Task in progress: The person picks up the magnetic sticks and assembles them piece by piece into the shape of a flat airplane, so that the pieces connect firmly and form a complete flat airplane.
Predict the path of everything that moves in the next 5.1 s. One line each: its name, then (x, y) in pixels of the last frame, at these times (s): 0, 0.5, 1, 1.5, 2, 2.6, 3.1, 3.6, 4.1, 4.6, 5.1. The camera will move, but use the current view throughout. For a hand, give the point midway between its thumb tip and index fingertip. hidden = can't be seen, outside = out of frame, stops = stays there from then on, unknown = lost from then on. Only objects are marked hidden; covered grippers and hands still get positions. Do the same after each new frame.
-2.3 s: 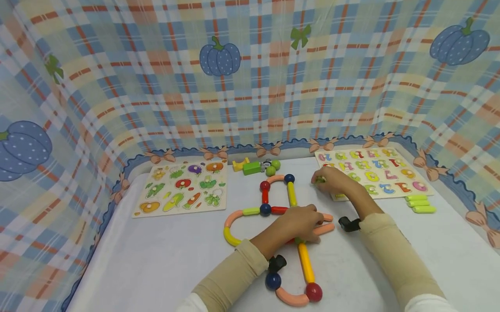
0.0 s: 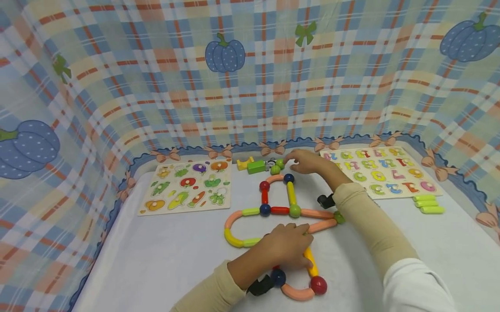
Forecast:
short lime magnetic stick: (424, 198) (406, 198) (391, 198) (350, 209) (349, 209) (349, 209) (349, 209) (348, 209) (346, 212) hidden hidden
short lime magnetic stick: (427, 204) (427, 204) (427, 204) (427, 204) (423, 204) (359, 222) (356, 221) hidden hidden hidden (355, 234)
left hand: (312, 254) (313, 256) (314, 256) (313, 257) (313, 257) (313, 257) (313, 257) (320, 244) (318, 227) (316, 227) (313, 229)

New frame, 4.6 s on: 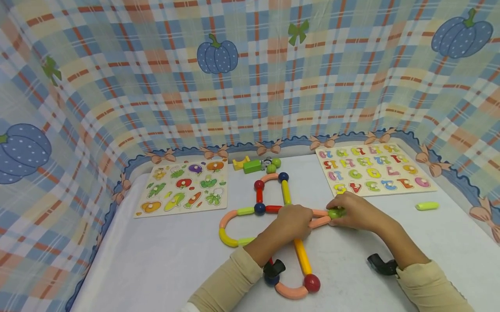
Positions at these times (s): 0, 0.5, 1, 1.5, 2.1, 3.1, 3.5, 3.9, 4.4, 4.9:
green magnetic ball: (276, 163) (276, 163) (276, 163) (276, 163) (273, 162) (313, 165) (351, 200) stops
green magnetic ball: (271, 169) (271, 169) (271, 169) (271, 169) (271, 169) (306, 174) (302, 178) (302, 178) (302, 178) (328, 182)
left hand: (312, 225) (309, 227) (309, 228) (309, 234) (311, 241) stops
right hand: (329, 217) (328, 218) (328, 218) (319, 195) (270, 168) (312, 169) (348, 201) (343, 206) (328, 182) (322, 188)

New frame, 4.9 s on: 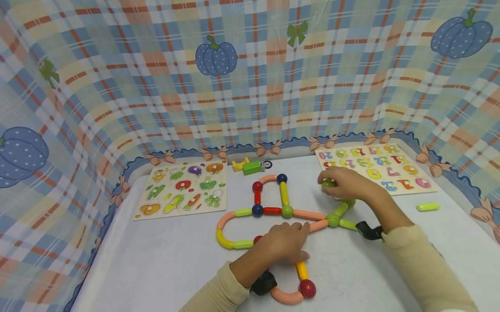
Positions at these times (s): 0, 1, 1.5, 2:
green magnetic ball: (328, 184) (368, 229) stops
right hand: (322, 189) (369, 213) (412, 210) unknown

